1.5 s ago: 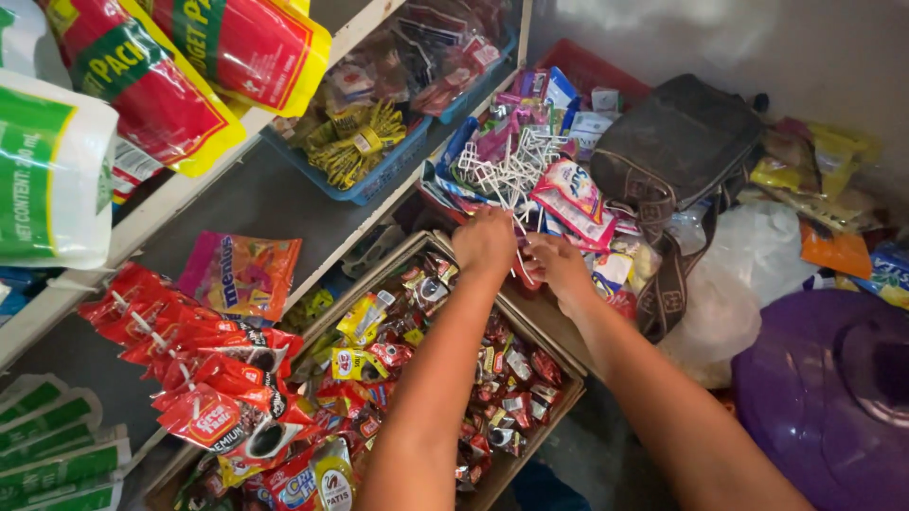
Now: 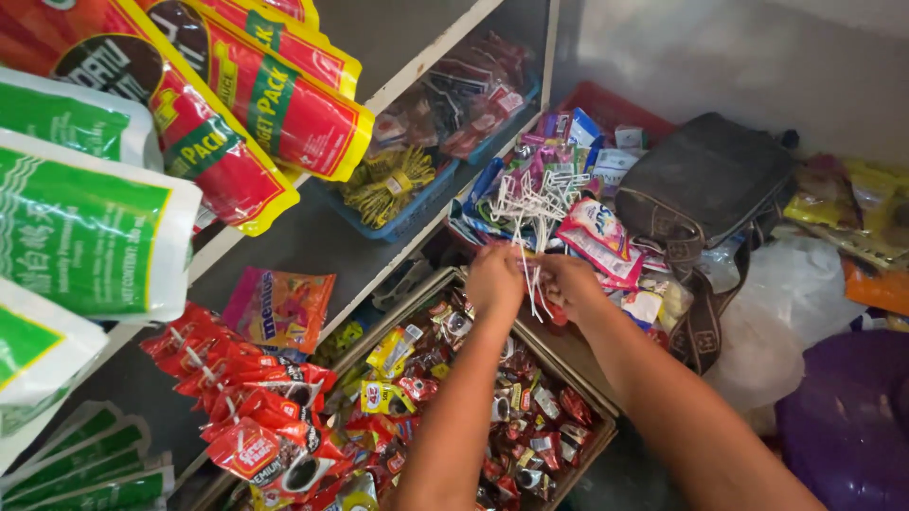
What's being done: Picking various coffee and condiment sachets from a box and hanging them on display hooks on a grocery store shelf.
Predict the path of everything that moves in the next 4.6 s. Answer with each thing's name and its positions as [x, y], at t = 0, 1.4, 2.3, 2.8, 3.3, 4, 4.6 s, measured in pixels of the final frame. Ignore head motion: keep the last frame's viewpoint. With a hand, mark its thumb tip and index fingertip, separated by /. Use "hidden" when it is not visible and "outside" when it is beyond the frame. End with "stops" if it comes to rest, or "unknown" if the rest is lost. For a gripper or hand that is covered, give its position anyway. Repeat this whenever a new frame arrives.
white wire display hook: [525, 263] [443, 320] outside outside outside hidden hidden
white wire display hook: [541, 270] [509, 350] [409, 496] [392, 506] outside stops
left hand: [518, 249]/[515, 248] [425, 344]/[441, 354] outside outside outside unknown
right hand: [541, 256]/[535, 265] [463, 314]/[471, 299] outside outside unknown

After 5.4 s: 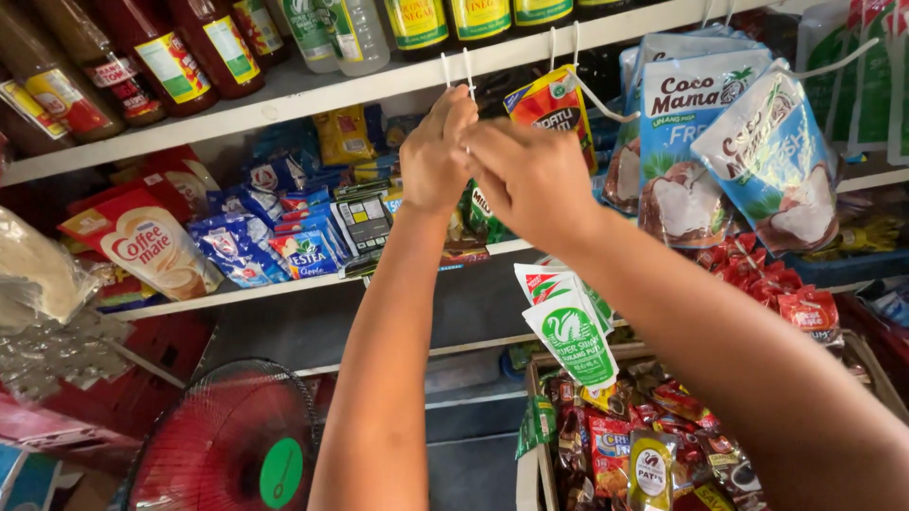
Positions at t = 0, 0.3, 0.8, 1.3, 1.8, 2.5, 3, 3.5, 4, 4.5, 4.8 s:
white wire display hook: [466, 85] [467, 105] [465, 115] hidden hidden hidden hidden hidden hidden hidden [522, 121]
red Great Taste coffee sachet: hidden hidden hidden hidden hidden hidden outside outside [685, 457] [649, 418] [576, 324]
left hand: [472, 115]/[467, 102] [472, 122]/[465, 105] [478, 126]/[472, 95] [587, 306]/[588, 292] [669, 427]/[666, 416] outside outside outside [687, 466]/[651, 437] [614, 414]/[588, 372] [516, 300]/[482, 247]
right hand: [461, 155]/[469, 147] [467, 182]/[471, 171] [471, 142]/[473, 118] [607, 310]/[607, 298] [682, 429]/[679, 418] outside outside outside [681, 467]/[661, 455] [641, 407]/[624, 382] [564, 301]/[552, 267]

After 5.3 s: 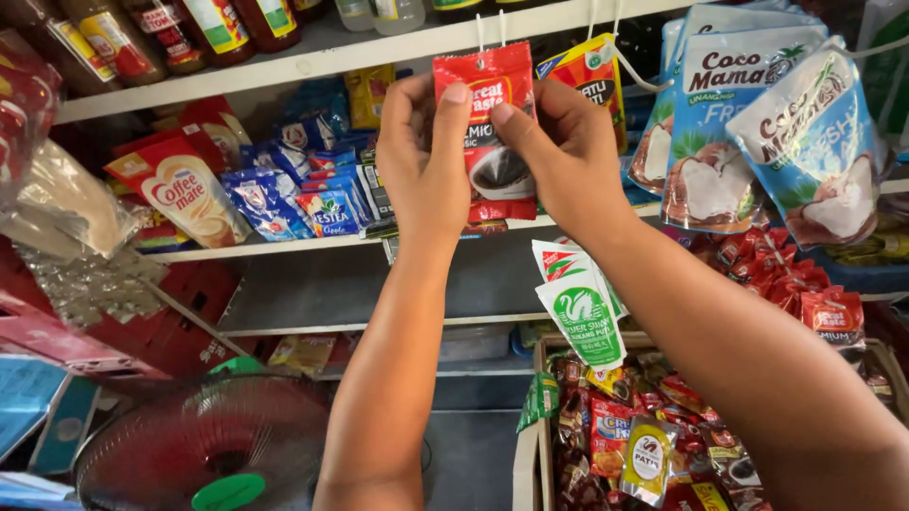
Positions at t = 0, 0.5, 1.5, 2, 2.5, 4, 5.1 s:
red Great Taste coffee sachet: [487, 135] [464, 139] [500, 119] [553, 110] stops
red and yellow Nescafe pouch: [696, 497] [696, 497] [696, 497] [696, 497] [696, 497] [666, 453] [647, 488]
left hand: [455, 92]/[452, 91] [435, 91]/[438, 90] [483, 105]/[471, 109] [508, 199]/[488, 182] [752, 418]/[752, 413] [718, 467]/[727, 448] outside
right hand: [503, 112]/[493, 106] [486, 113]/[480, 118] [518, 162]/[519, 93] [543, 263]/[549, 212] [715, 438]/[710, 420] outside outside

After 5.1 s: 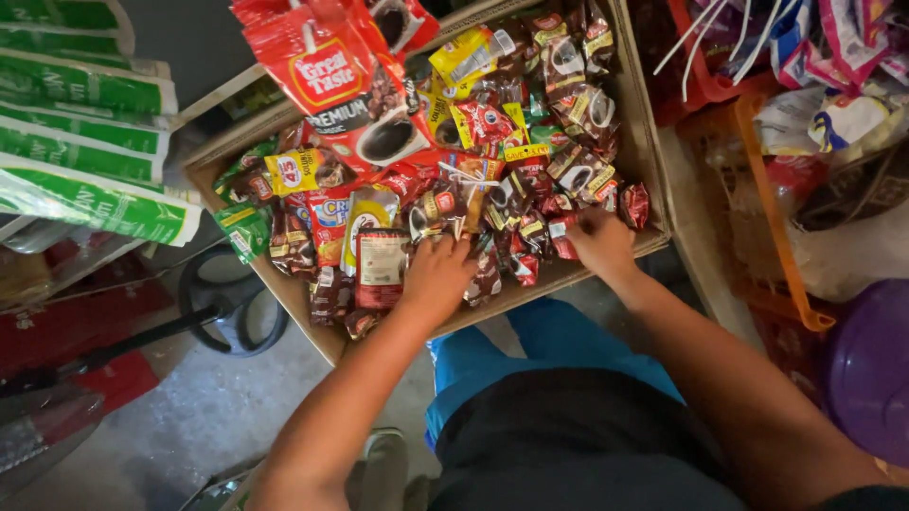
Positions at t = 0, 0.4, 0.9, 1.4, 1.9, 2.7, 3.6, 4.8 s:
red Great Taste coffee sachet: [565, 236] [554, 238] [432, 291] [190, 442] hidden hidden hidden hidden
left hand: [461, 276]/[466, 269] [533, 288]/[517, 222] [389, 341]/[353, 330] outside/[75, 478] unknown
right hand: [569, 233]/[576, 224] [582, 205]/[571, 198] [492, 227]/[475, 223] [250, 434]/[214, 355] unknown

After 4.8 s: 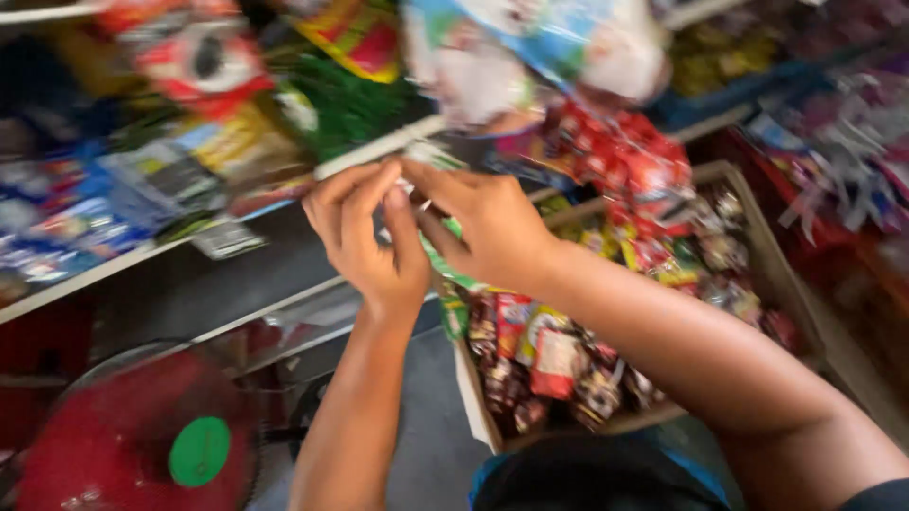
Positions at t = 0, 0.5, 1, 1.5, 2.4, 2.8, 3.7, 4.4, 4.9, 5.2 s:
red Great Taste coffee sachet: hidden hidden [675, 374] [679, 366] [640, 294] [579, 329] [251, 192] [117, 67] [107, 70] [189, 67]
left hand: [396, 186]/[393, 169] [687, 282]/[698, 272] [662, 375]/[678, 370] [666, 375]/[672, 367] [615, 309]/[604, 307] [565, 316]/[558, 307] [200, 182]/[141, 183] outside outside [120, 43]/[92, 24]
right hand: [419, 210]/[400, 155] [681, 293]/[673, 282] [694, 350]/[688, 345] [686, 362]/[679, 354] [658, 291]/[657, 299] [594, 323]/[603, 290] [304, 222]/[255, 126] [169, 85]/outside [142, 102]/outside [212, 110]/outside

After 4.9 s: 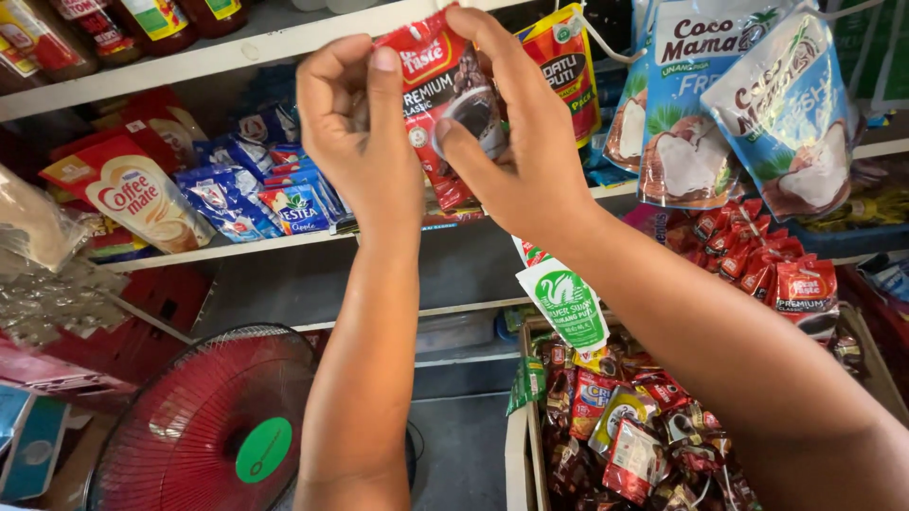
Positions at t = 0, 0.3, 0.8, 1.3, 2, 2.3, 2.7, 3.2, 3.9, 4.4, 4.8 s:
red Great Taste coffee sachet: [445, 106] [462, 114] [474, 112] [491, 110] hidden hidden hidden hidden hidden hidden hidden
dark red coffee sachet: [890, 503] [890, 503] [890, 503] [890, 503] [890, 503] [908, 497] [879, 509] [866, 494] hidden hidden hidden
left hand: [380, 54]/[365, 47] [419, 89]/[405, 73] [462, 131]/[441, 90] [542, 224]/[498, 205] [777, 498]/[794, 487] [793, 499]/[824, 498] [752, 483]/[765, 482] [729, 451]/[750, 442] [750, 441]/[743, 416] [731, 479]/[744, 446] [734, 410]/[713, 402]
right hand: [451, 129]/[467, 31] [463, 144]/[476, 60] [500, 163]/[494, 94] [588, 273]/[591, 224] outside/[816, 492] [855, 510]/[893, 493] [848, 510]/outside [778, 501]/[786, 472] outside outside/[786, 507] [742, 499]/[737, 470]

